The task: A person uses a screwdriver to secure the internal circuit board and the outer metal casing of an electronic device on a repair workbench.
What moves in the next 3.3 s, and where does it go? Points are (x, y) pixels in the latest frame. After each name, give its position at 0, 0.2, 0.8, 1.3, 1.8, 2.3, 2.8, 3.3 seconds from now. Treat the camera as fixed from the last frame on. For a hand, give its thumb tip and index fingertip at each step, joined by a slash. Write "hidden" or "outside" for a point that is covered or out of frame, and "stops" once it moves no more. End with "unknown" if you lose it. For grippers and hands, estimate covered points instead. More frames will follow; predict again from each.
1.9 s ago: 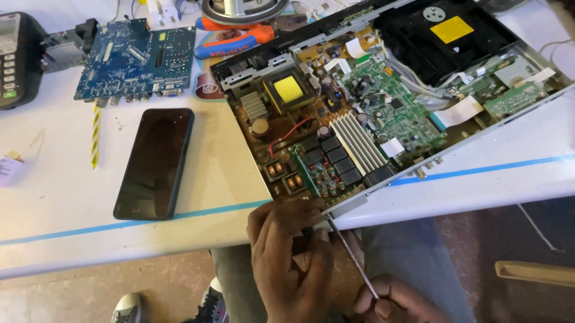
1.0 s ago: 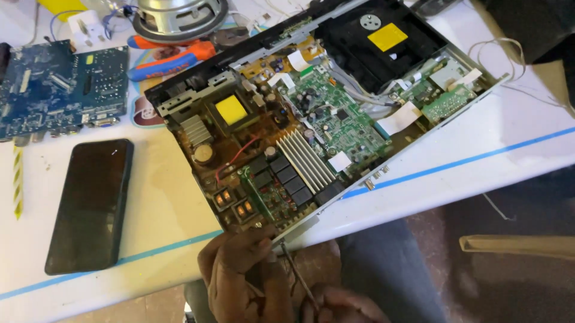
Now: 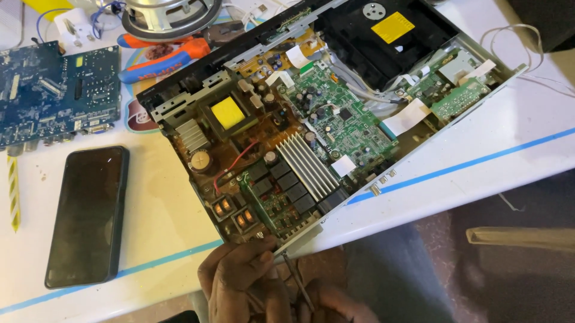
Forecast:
yellow-handled screwdriver: (306, 297) (308, 298) (328, 297) (348, 306) (343, 293) (339, 295) (333, 303) (341, 294)
left hand: (265, 270)/(274, 260) (264, 274)/(273, 263) (281, 264)/(283, 257) (304, 277)/(308, 267) (281, 270)/(277, 254) (266, 271)/(268, 254) (265, 271)/(270, 260) (271, 270)/(271, 261)
right hand: (312, 300)/(300, 308) (318, 315)/(309, 319) (326, 291)/(319, 302) (344, 322)/(324, 301) (352, 314)/(326, 295) (344, 314)/(325, 294) (344, 319)/(324, 317) (351, 303)/(339, 312)

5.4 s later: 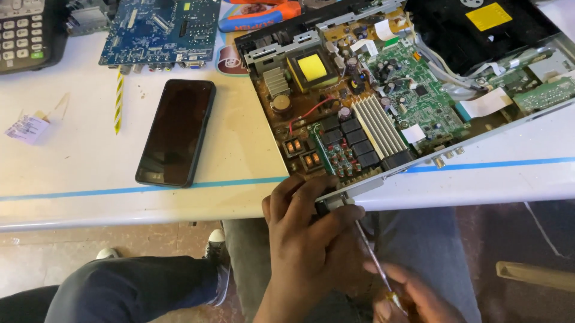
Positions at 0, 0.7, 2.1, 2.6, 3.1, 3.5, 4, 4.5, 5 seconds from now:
yellow-handled screwdriver: hidden (359, 255) (383, 278) (369, 258) (362, 262) (370, 261) (357, 256) (421, 257) (415, 245)
left hand: (353, 223)/(358, 212) (332, 225)/(333, 224) (363, 224)/(367, 214) (340, 221)/(353, 206) (350, 225)/(357, 217) (345, 225)/(361, 219) (341, 221)/(356, 213) (346, 204)/(343, 178) (370, 192)/(377, 169)

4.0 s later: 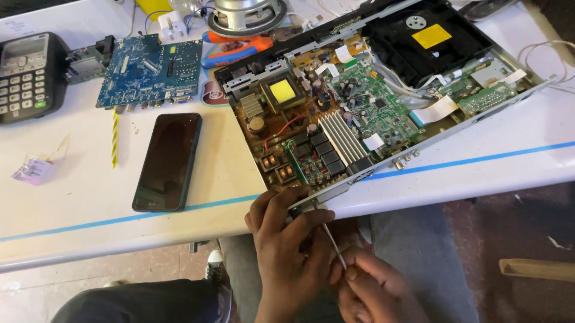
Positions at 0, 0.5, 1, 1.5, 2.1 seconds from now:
yellow-handled screwdriver: (341, 259) (408, 257) (400, 246) (400, 249) (392, 248)
left hand: (318, 225)/(331, 217) (321, 208)/(316, 185) (343, 196)/(347, 175) (342, 200)/(346, 182) (343, 200)/(344, 179)
right hand: (345, 270)/(335, 285) (428, 296)/(408, 255) (428, 278)/(402, 243) (415, 300)/(399, 245) (408, 259)/(375, 237)

